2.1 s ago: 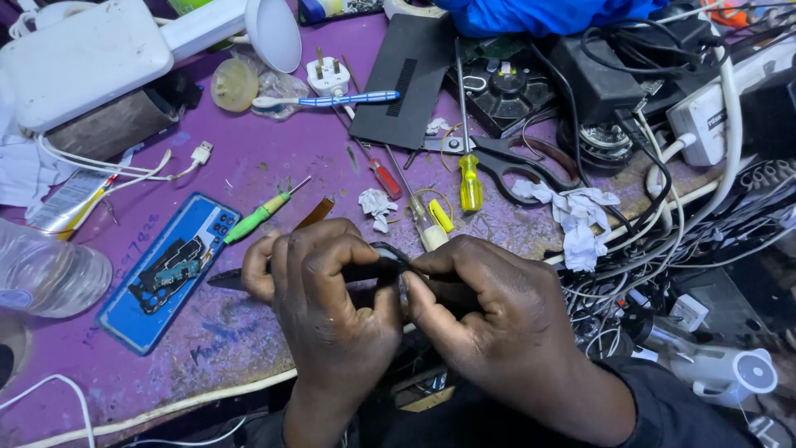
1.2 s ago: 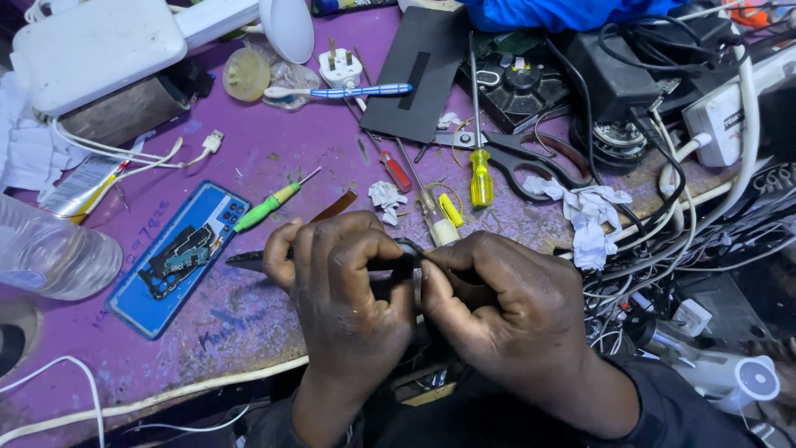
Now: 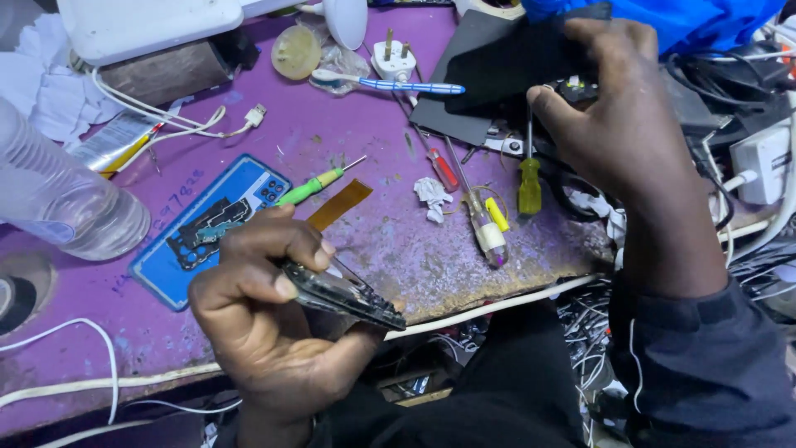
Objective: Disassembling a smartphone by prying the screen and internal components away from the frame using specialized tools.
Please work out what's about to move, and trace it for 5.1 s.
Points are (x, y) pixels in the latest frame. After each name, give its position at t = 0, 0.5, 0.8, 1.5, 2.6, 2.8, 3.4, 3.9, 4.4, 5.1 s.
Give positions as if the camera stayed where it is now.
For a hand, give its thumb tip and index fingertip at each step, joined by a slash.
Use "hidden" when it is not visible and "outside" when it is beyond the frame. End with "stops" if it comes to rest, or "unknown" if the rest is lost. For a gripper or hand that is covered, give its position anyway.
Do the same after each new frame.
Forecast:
black smartphone with loose screen: (338, 294) (289, 321) (329, 297) (442, 235) (448, 223) (450, 221) (451, 223) (452, 225) (449, 228) (459, 229)
thin black plastic sheet: (516, 65) (523, 102) stops
green-handled screwdriver: (313, 185) (313, 185) (318, 181) (665, 211) (556, 294) (554, 299) (547, 304) (556, 297) (561, 301) (549, 268)
left hand: (382, 298)/(274, 298) (337, 324)/(229, 325) (357, 304)/(279, 287) (426, 262)/(450, 217) (461, 241)/(463, 201) (466, 230)/(463, 199) (467, 233)/(462, 204) (466, 239)/(460, 208) (463, 245)/(457, 212) (451, 249)/(464, 209)
right hand: (536, 93)/(569, 21) (350, 189)/(339, 179) (342, 186)/(352, 180) (587, 191)/(641, 169) (526, 277)/(546, 264) (526, 281)/(541, 268) (521, 282)/(536, 272) (528, 282)/(545, 266) (527, 285)/(541, 268) (502, 243)/(498, 215)

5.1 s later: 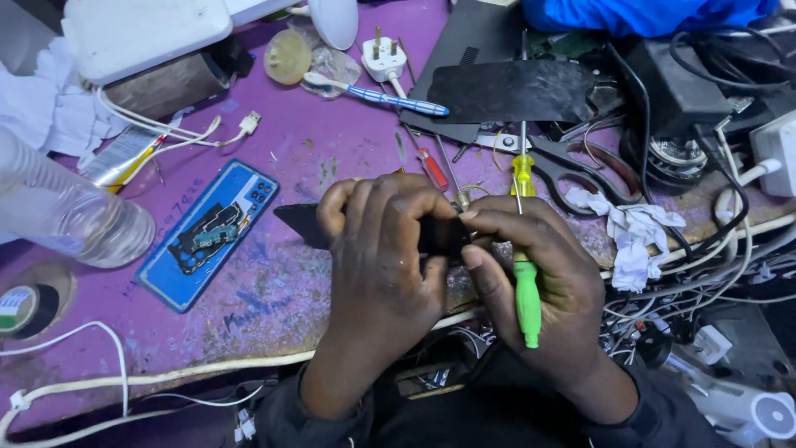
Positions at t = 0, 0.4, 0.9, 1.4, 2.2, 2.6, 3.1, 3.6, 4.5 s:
black smartphone with loose screen: (433, 234) (396, 216) (340, 209) (298, 215) (256, 238) (251, 236) (242, 235) (250, 247) (260, 234)
green-handled screwdriver: (525, 274) (539, 263) (499, 254) (432, 242) (351, 271) (351, 292) (336, 291) (321, 279) (344, 257)
left hand: (430, 253)/(436, 214) (425, 238)/(401, 165) (409, 217)/(318, 153) (316, 241)/(319, 162) (183, 281)/(289, 158) (191, 288)/(302, 160) (181, 279)/(297, 156) (200, 270)/(306, 166) (207, 279)/(304, 165)
right hand: (473, 249)/(470, 220) (485, 239)/(477, 208) (425, 221)/(424, 191) (360, 211)/(346, 171) (269, 238)/(264, 221) (267, 267)/(271, 248) (250, 267)/(252, 247) (234, 267)/(233, 240) (263, 265)/(261, 197)

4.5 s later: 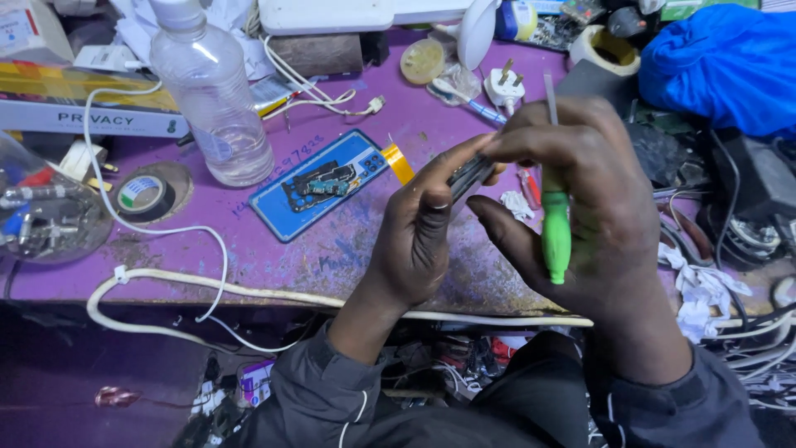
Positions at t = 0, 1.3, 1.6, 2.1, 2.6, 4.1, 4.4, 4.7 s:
black smartphone with loose screen: (468, 178) (497, 181) (500, 188) (505, 193) (503, 197) (512, 225) stops
green-handled screwdriver: (555, 209) (586, 228) (594, 222) (600, 227) (600, 235) (631, 269) (634, 270) (640, 269)
left hand: (436, 196)/(487, 140) (457, 206)/(507, 147) (461, 211)/(511, 151) (460, 218)/(515, 155) (459, 218)/(518, 159) (477, 249)/(526, 178) stops
right hand: (470, 201)/(500, 146) (498, 214)/(551, 185) (508, 217)/(558, 182) (512, 218)/(563, 185) (520, 221)/(561, 197) (552, 255)/(585, 241) (550, 256)/(586, 244) (549, 257)/(590, 247)

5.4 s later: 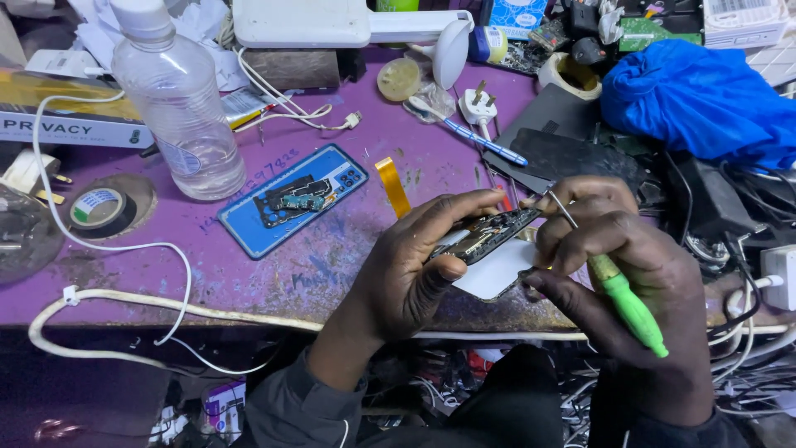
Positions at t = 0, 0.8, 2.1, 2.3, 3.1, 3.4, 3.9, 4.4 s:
black smartphone with loose screen: (491, 246) (467, 221) (448, 208) (445, 210) (438, 249) (445, 253) (445, 263) (440, 246)
green-handled screwdriver: (618, 290) (614, 292) (564, 236) (535, 245) (572, 324) (583, 333) (575, 359) (581, 310)
left hand: (452, 270)/(497, 194) (414, 244)/(478, 195) (390, 219)/(466, 181) (394, 214)/(469, 176) (383, 215)/(452, 174) (395, 225)/(463, 181) (395, 221)/(458, 181) (377, 200)/(450, 175)
right hand: (525, 278)/(565, 272) (541, 246)/(559, 246) (476, 220)/(509, 193) (454, 256)/(471, 209) (496, 324)/(499, 304) (506, 310)/(507, 312) (514, 343)/(505, 344) (516, 306)/(549, 267)

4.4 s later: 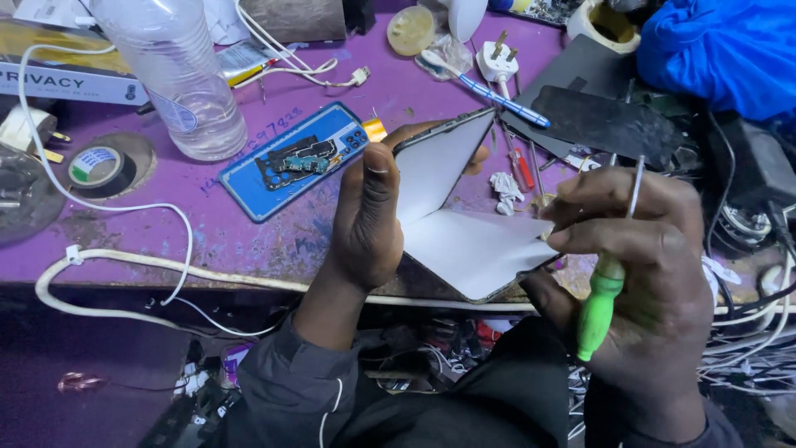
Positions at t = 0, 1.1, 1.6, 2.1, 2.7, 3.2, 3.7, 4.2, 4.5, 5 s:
black smartphone with loose screen: (448, 212) (433, 193) (428, 193) (448, 201) (488, 252) (486, 248) (471, 228) (352, 156) (301, 141) (297, 141)
green-handled screwdriver: (606, 286) (568, 250) (561, 250) (575, 268) (594, 289) outside (746, 203) (484, 238) (469, 222) (448, 211)
left hand: (375, 157)/(462, 133) (352, 138)/(352, 104) (324, 120)/(415, 96) (408, 169)/(466, 115) (488, 352)/(535, 205) (482, 348)/(521, 204) (462, 322)/(507, 179) (253, 179)/(391, 122) (152, 152)/(304, 76) (145, 147)/(297, 70)
right hand: (530, 280)/(571, 238) (502, 232)/(536, 205) (509, 216)/(516, 194) (519, 232)/(519, 206) (535, 277)/(545, 240) outside (693, 157)/(653, 131) (431, 247)/(437, 219) (435, 237)/(434, 207) (426, 234)/(430, 202)

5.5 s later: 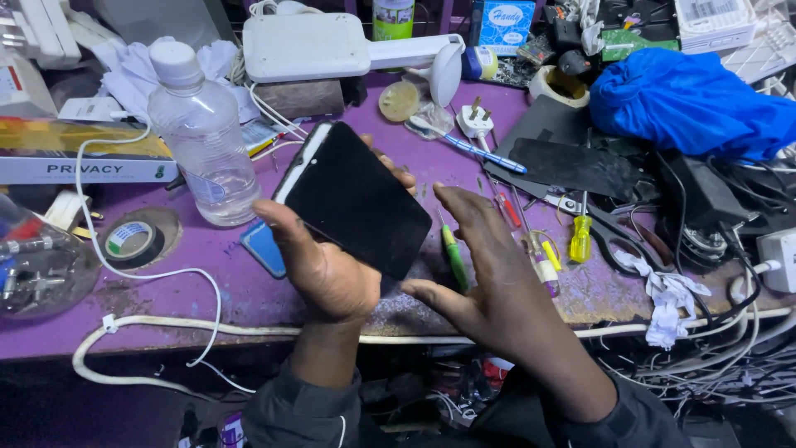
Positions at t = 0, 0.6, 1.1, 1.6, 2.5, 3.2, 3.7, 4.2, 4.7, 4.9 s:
black smartphone with loose screen: (354, 202) (407, 188) (414, 189) (433, 201) (441, 205) (404, 194) (401, 214) (400, 211) (398, 197) (402, 202)
left hand: (257, 208)/(365, 148) (350, 178)/(430, 154) (345, 163)/(415, 133) (372, 173)/(420, 138) (376, 198)/(421, 136) (376, 170)/(402, 160) (387, 167)/(402, 158) (386, 163)/(403, 166) (440, 221)/(400, 159) (437, 227)/(416, 185)
right hand: (405, 290)/(434, 188) (409, 275)/(433, 190) (421, 268)/(436, 193) (424, 271)/(436, 187) (425, 271)/(432, 203) (416, 275)/(411, 193) (414, 270)/(405, 195) (427, 266)/(398, 196) (438, 259)/(405, 198) (442, 264)/(405, 197)

